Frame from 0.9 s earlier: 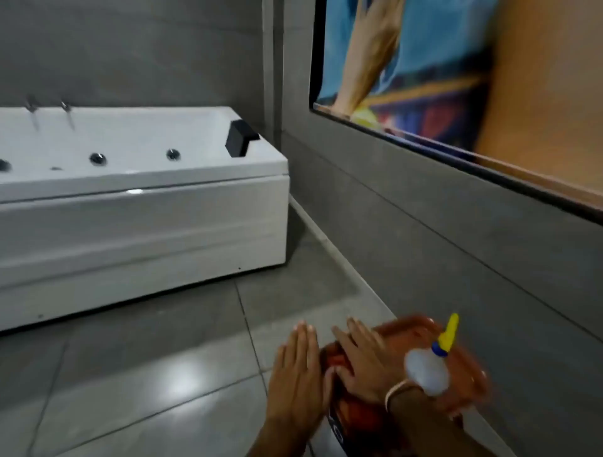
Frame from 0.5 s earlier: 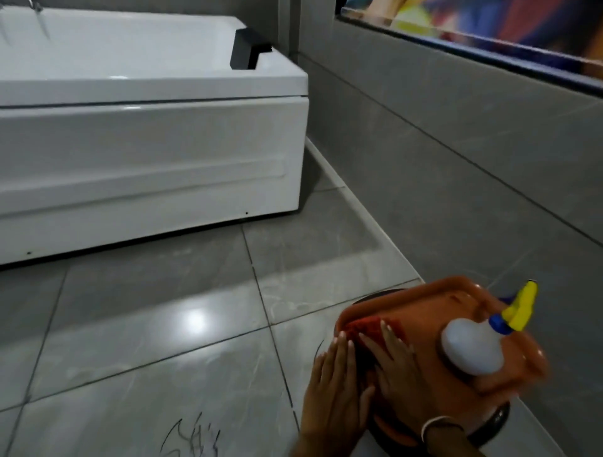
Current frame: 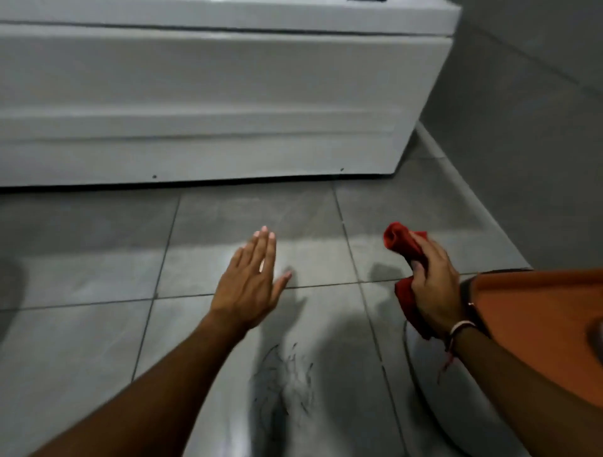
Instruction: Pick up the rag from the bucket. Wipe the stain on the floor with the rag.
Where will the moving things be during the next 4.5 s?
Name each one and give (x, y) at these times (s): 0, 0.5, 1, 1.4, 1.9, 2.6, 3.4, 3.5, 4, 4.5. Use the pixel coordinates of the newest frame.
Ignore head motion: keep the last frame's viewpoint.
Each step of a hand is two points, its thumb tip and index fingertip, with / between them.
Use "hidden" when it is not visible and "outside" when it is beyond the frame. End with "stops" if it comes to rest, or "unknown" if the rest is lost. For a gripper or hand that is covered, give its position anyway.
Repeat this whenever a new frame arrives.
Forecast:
red rag: (409, 269) (326, 320) (270, 407) (276, 357) outside (269, 447) (287, 422) (286, 355) (289, 430) (286, 367)
left hand: (289, 272)/(269, 235) (226, 340)/(218, 313) (213, 378)/(207, 350) (211, 378)/(207, 349) stops
right hand: (420, 270)/(414, 239) (324, 325)/(327, 303) (266, 446)/(249, 420) (286, 368)/(271, 354) outside outside (291, 428)/(274, 425) (296, 365)/(279, 354) (295, 455)/(277, 444) (280, 393)/(274, 375)

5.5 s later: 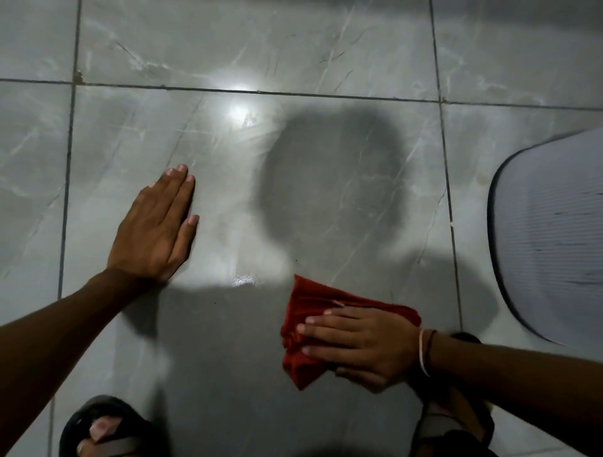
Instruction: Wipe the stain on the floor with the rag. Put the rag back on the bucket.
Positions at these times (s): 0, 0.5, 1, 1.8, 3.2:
red rag: (332, 328) (394, 168) (287, 241) (272, 245) (355, 197)
left hand: (191, 217)/(184, 175) (190, 215)/(183, 175) (189, 213)/(183, 174) (189, 214)/(183, 175) (256, 153)/(229, 112)
right hand: (334, 363)/(303, 342) (370, 159)/(380, 139) (295, 255)/(269, 243) (279, 261)/(253, 246) (377, 207)/(356, 161)

